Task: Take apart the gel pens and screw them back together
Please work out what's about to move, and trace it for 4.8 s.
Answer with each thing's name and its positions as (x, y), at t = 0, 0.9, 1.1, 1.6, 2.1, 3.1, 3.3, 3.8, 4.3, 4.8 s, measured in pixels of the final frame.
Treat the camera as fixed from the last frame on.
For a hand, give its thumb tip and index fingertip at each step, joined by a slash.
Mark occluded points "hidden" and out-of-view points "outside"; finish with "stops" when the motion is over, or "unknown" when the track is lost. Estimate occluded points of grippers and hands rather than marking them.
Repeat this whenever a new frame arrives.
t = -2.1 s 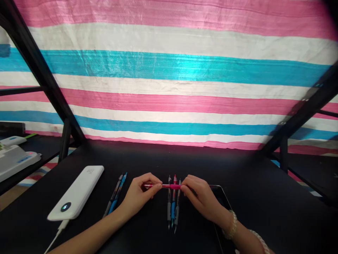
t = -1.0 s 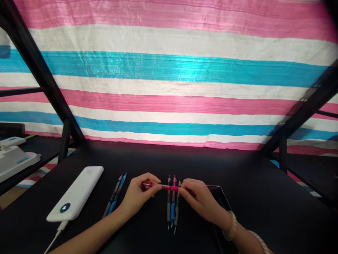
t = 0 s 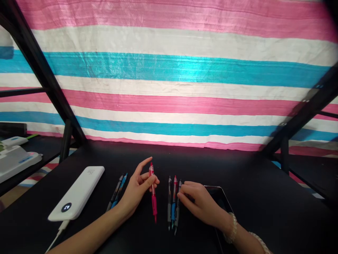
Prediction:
pink gel pen: (153, 192) (153, 194) (153, 193) (152, 194) (129, 186) (128, 191) stops
left hand: (157, 174)/(152, 160) (157, 176)/(152, 167) (158, 176)/(154, 164) (158, 177)/(155, 167) (140, 169)/(142, 160) (154, 189)/(161, 180) (166, 210)/(174, 208) (165, 205)/(172, 204) (165, 201)/(162, 200) (165, 200)/(166, 199)
right hand: (178, 193)/(188, 204) (178, 194)/(185, 204) (178, 195)/(185, 205) (178, 194)/(185, 204) (178, 194)/(187, 205) (178, 189)/(186, 201) (181, 186)/(188, 198) (178, 192)/(186, 203) (175, 198)/(181, 207) (177, 193)/(180, 201)

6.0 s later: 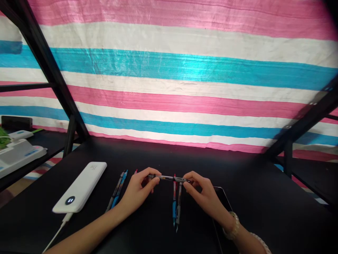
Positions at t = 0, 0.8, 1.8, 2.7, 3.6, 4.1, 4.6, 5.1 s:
clear gel pen with gray grip: (169, 179) (169, 180) (169, 180) (168, 180) (169, 185) (168, 179) (161, 171) (161, 171)
left hand: (159, 178)/(161, 177) (158, 177)/(160, 176) (158, 177)/(160, 177) (158, 177)/(159, 180) (160, 181)/(161, 183) (157, 176)/(158, 177) (152, 170)/(153, 171) (151, 169)/(152, 171)
right hand: (184, 180)/(183, 187) (183, 180)/(185, 191) (182, 181)/(184, 187) (184, 182)/(182, 184) (180, 181)/(181, 196) (181, 184)/(184, 183) (191, 174)/(192, 175) (192, 174)/(193, 175)

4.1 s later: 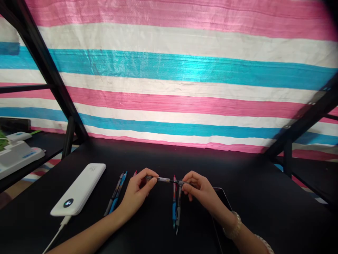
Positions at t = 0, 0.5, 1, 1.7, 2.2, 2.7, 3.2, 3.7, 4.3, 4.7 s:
clear gel pen with gray grip: (167, 180) (161, 173) (160, 172) (166, 176) (168, 179) (171, 184) (170, 185) (169, 182) stops
left hand: (157, 177)/(158, 179) (152, 171)/(153, 172) (150, 170)/(151, 172) (153, 172)/(154, 174) (157, 175)/(157, 178) (165, 185)/(163, 187) (164, 182)/(162, 184) (163, 180)/(161, 183) stops
right hand: (180, 185)/(184, 184) (191, 175)/(192, 176) (192, 175)/(193, 176) (190, 176)/(191, 177) (186, 177)/(188, 179) (182, 184)/(181, 186) (182, 188)/(180, 187) (182, 184)/(182, 188) (183, 184)/(182, 183) (183, 185)/(183, 188)

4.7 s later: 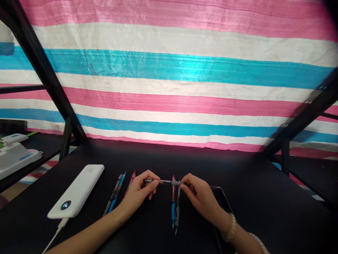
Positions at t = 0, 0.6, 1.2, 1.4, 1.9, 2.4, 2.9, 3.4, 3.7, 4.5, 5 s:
clear gel pen with gray grip: (167, 182) (168, 183) (160, 182) (152, 188) (153, 196) (155, 199) (154, 199) (151, 196) (146, 188) (130, 195) (134, 186)
left hand: (160, 180)/(158, 183) (161, 182)/(160, 183) (154, 172)/(150, 167) (154, 171)/(150, 162) (157, 176)/(153, 168) (160, 182)/(156, 172) (159, 181)/(156, 172) (158, 177)/(155, 169) (154, 171)/(150, 164) (140, 178)/(141, 171) (163, 207)/(176, 202)
right hand: (182, 184)/(182, 188) (182, 183)/(185, 193) (179, 184)/(185, 198) (180, 183)/(185, 198) (179, 184)/(183, 197) (179, 185)/(184, 197) (179, 187)/(184, 198) (178, 189)/(183, 199) (178, 189)/(183, 199) (179, 189)/(182, 199) (181, 185)/(183, 195)

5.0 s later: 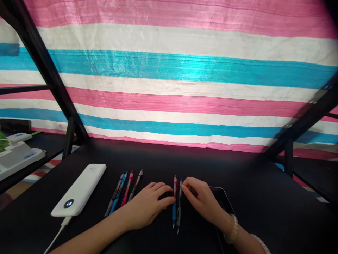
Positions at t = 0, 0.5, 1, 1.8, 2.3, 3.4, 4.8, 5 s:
red gel pen with blue grip: (175, 200) (171, 200) (166, 198) (168, 188) (167, 190) (171, 184) stops
left hand: (165, 206)/(178, 202) (169, 209)/(173, 208) (169, 201)/(174, 200) (163, 189)/(169, 185) (165, 191)/(163, 193) (159, 185)/(163, 185) stops
right hand: (182, 185)/(185, 195) (182, 185)/(185, 195) (179, 192)/(181, 200) (180, 189)/(182, 199) (182, 186)/(187, 197) (182, 184)/(184, 196) (181, 184)/(184, 191) (183, 181)/(185, 194)

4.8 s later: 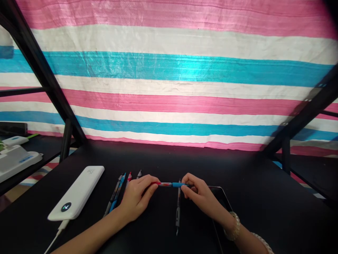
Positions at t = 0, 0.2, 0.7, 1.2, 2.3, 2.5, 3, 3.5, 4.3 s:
right hand: (180, 184)/(183, 191) (181, 181)/(184, 194) (179, 182)/(182, 191) (178, 184)/(180, 190) (187, 183)/(185, 184) (185, 185)/(184, 185) (186, 184)/(184, 185) (191, 179)/(189, 180) (180, 186)/(180, 185)

